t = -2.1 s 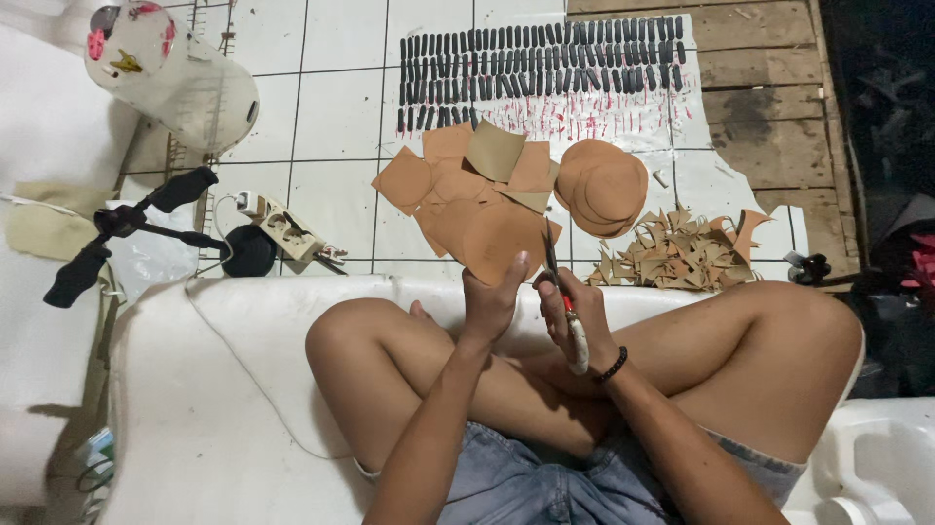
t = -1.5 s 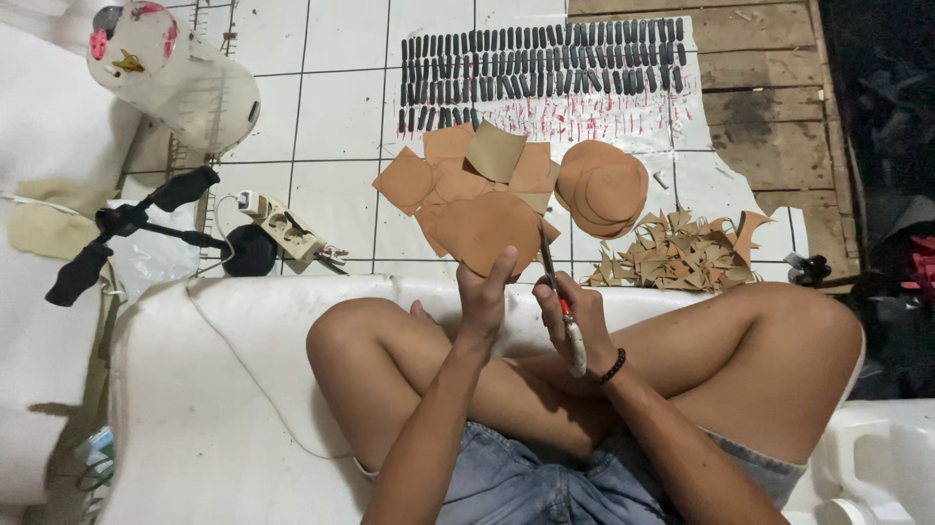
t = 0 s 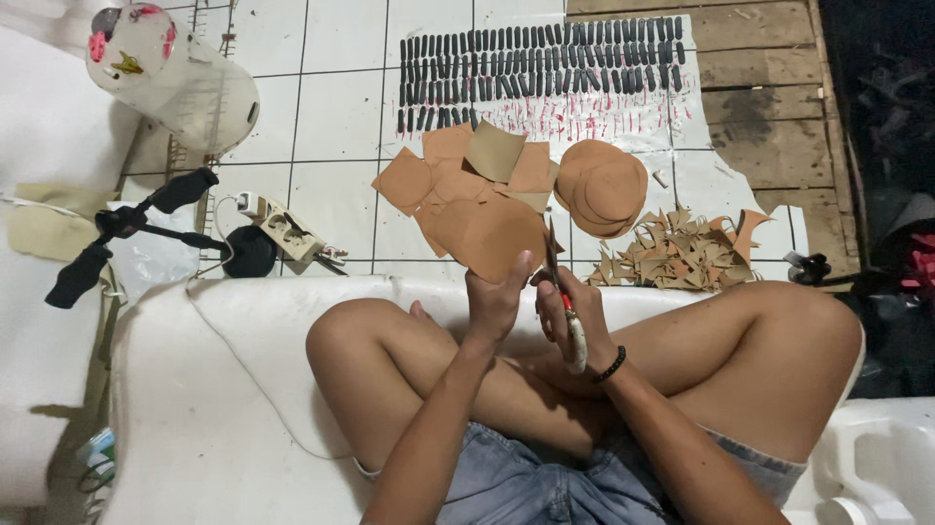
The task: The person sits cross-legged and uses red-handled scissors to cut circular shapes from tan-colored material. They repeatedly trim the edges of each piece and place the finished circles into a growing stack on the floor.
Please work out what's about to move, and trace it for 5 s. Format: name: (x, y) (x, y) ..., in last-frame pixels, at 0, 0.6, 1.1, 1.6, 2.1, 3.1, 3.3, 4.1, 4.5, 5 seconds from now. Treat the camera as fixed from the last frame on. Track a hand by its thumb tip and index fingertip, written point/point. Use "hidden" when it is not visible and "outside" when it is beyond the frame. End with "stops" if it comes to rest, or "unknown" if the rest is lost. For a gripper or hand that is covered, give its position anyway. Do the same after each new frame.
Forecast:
red-handled scissors: (562, 293) (564, 292) (562, 292) (570, 285) (593, 265) (620, 251) (618, 253) (588, 272) (570, 291) (571, 291)
tan piece cut into a circle: (504, 241) (505, 241) (502, 238) (500, 235) (534, 247) (603, 188) stops
tan square piece with traced circle: hidden hidden hidden hidden (464, 227) (476, 219) (478, 220) (533, 253) (514, 244) (518, 248)
left hand: (526, 247)/(519, 246) (529, 254)/(523, 245) (523, 250)/(518, 247) (521, 243)/(516, 248) (547, 263)/(545, 270) (470, 235)/(442, 210) (468, 243)/(444, 218) (520, 248)/(520, 246) (501, 242)/(498, 246) (508, 242)/(502, 255)
right hand: (546, 283)/(533, 293) (550, 278)/(539, 290) (547, 280)/(541, 293) (552, 273)/(544, 285) (570, 259)/(568, 270) (602, 235)/(608, 254) (599, 238)/(605, 260) (565, 265)/(563, 283) (545, 298)/(545, 301) (551, 287)/(554, 297)

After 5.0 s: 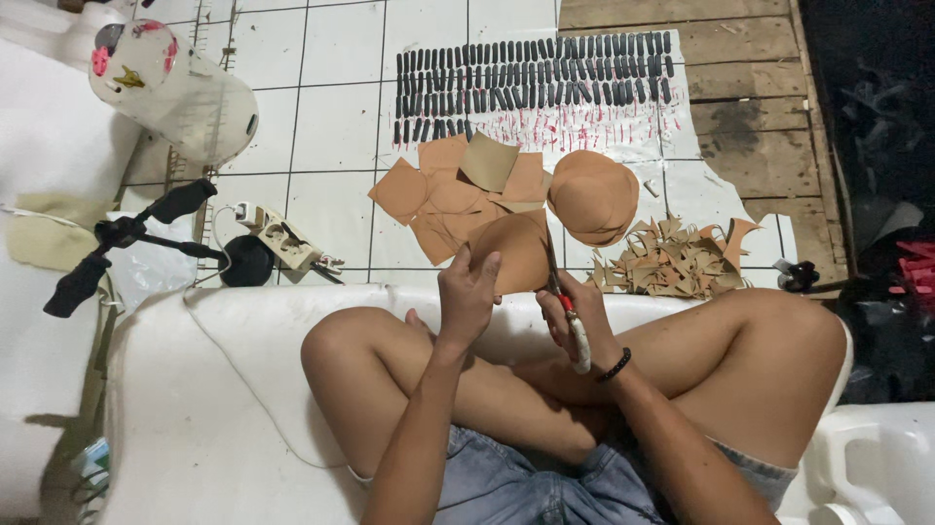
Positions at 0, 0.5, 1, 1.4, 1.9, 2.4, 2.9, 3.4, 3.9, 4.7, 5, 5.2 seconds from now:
left hand: (498, 248)/(494, 261) (485, 254)/(480, 255) (476, 245)/(467, 226) (517, 259)/(517, 267) (514, 261)/(520, 283) (501, 254)/(507, 268) (506, 247)/(511, 271) (499, 244)/(502, 272) (506, 257)/(501, 280) (503, 264)/(505, 267) (498, 268)/(499, 276) (492, 268)/(494, 276)

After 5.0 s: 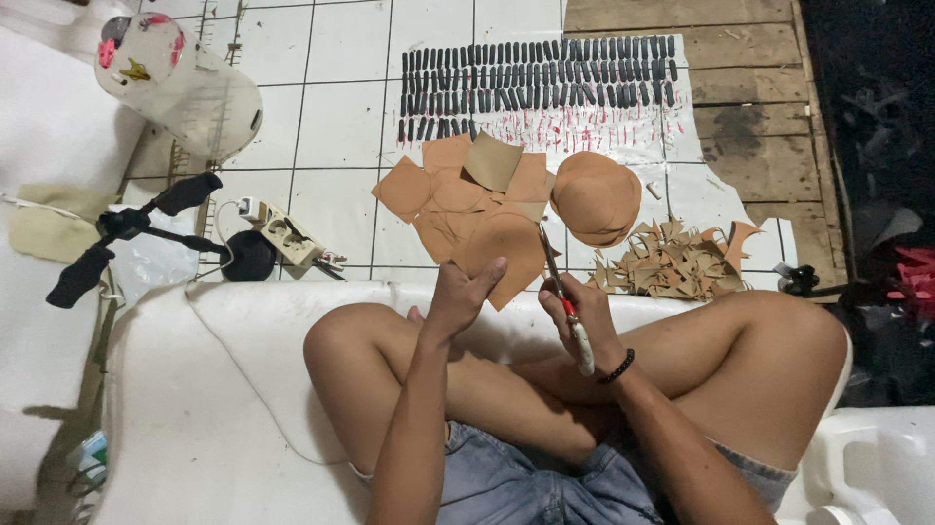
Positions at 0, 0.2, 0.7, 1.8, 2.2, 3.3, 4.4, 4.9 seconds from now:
left hand: (501, 268)/(501, 275) (494, 267)/(496, 275) (499, 258)/(500, 264) (525, 258)/(525, 281) (531, 264)/(535, 296) (535, 266)/(540, 303) (524, 267)/(503, 241) (518, 266)/(495, 238)
right hand: (543, 290)/(543, 296) (543, 291)/(543, 296) (549, 289)/(542, 297) (539, 289)/(522, 299) (541, 284)/(532, 311) (542, 284)/(531, 313) (537, 287)/(527, 309) (540, 288)/(530, 300)

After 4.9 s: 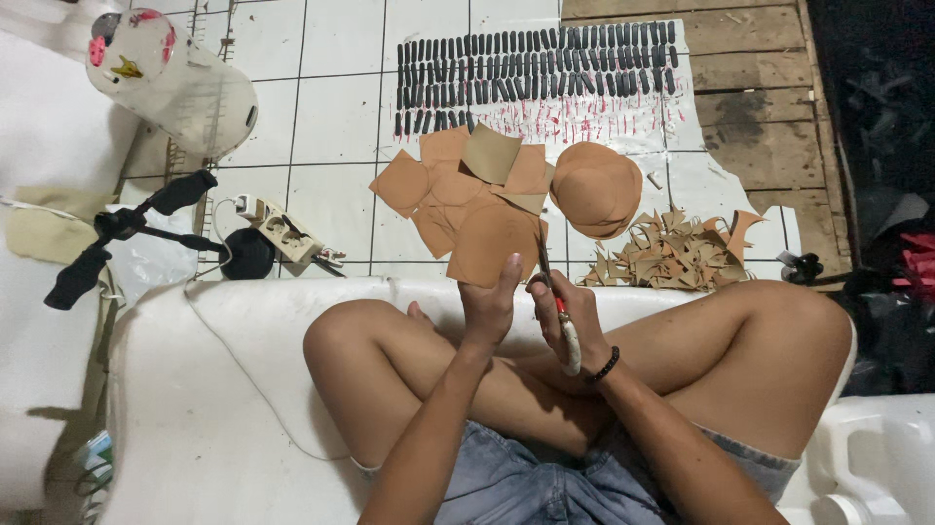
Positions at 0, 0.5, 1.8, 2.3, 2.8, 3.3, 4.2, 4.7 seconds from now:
red-handled scissors: (555, 295) (550, 299) (551, 298) (554, 293) (554, 296) (553, 296) (584, 277) (548, 296)
tan square piece with traced circle: (495, 246) (488, 238) (489, 240) (497, 244) (494, 242) (491, 239) (528, 255) (498, 244)
left hand: (517, 260)/(493, 232) (507, 253)/(499, 246) (512, 255)/(505, 253) (520, 261)/(513, 250) (518, 261)/(505, 246) (514, 256)/(507, 253) (569, 272)/(561, 263) (517, 247)/(517, 256)
right hand: (540, 282)/(529, 294) (534, 288)/(529, 300) (534, 285)/(526, 296) (542, 282)/(530, 294) (540, 284)/(533, 296) (537, 284)/(534, 299) (566, 264)/(563, 273) (537, 289)/(520, 300)

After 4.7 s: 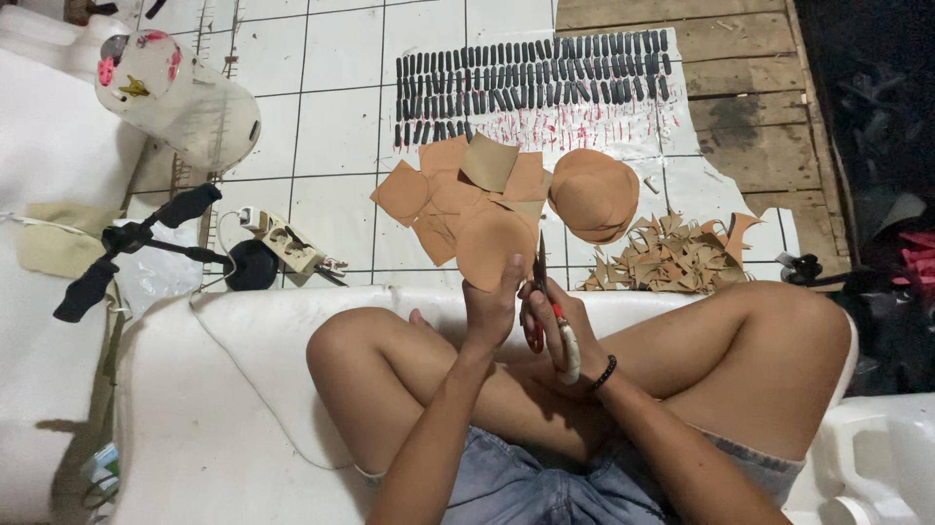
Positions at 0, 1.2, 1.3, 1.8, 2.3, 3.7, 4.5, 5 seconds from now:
red-handled scissors: (546, 300) (553, 301) (553, 301) (558, 299) (551, 300) (561, 299) (586, 279) (561, 290)
tan square piece with traced circle: (497, 249) (494, 250) (494, 251) (502, 254) (496, 249) (503, 253) (533, 264) (496, 250)
left hand: (515, 252)/(516, 261) (515, 254)/(510, 256) (515, 254)/(510, 254) (521, 266)/(515, 255) (511, 257)/(508, 267) (518, 262)/(512, 254) (513, 274)/(521, 261) (510, 256)/(512, 256)
right hand: (535, 293)/(519, 305) (540, 289)/(534, 305) (537, 290)/(532, 303) (544, 286)/(535, 296) (537, 290)/(529, 303) (546, 286)/(538, 299) (567, 266)/(566, 285) (550, 277)/(535, 285)

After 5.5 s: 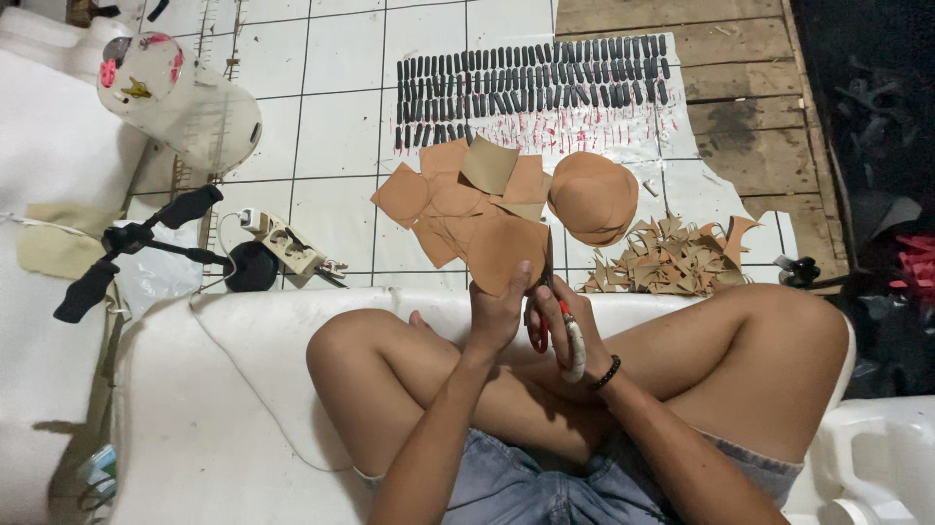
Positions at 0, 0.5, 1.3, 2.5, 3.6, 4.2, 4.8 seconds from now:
red-handled scissors: (552, 298) (554, 300) (557, 300) (561, 296) (560, 297) (563, 296) (594, 258)
tan square piece with traced circle: (507, 255) (501, 254) (500, 255) (506, 257) (503, 252) (498, 251) (536, 236)
left hand: (525, 262)/(521, 253) (521, 267)/(509, 245) (519, 269)/(511, 250) (527, 266)/(521, 265) (514, 260)/(506, 267) (509, 260)/(503, 265) (511, 251)/(502, 217)
right hand: (542, 286)/(529, 309) (542, 289)/(527, 307) (544, 288)/(537, 301) (544, 287)/(534, 299) (546, 287)/(538, 297) (549, 286)/(543, 298) (575, 247)/(573, 247)

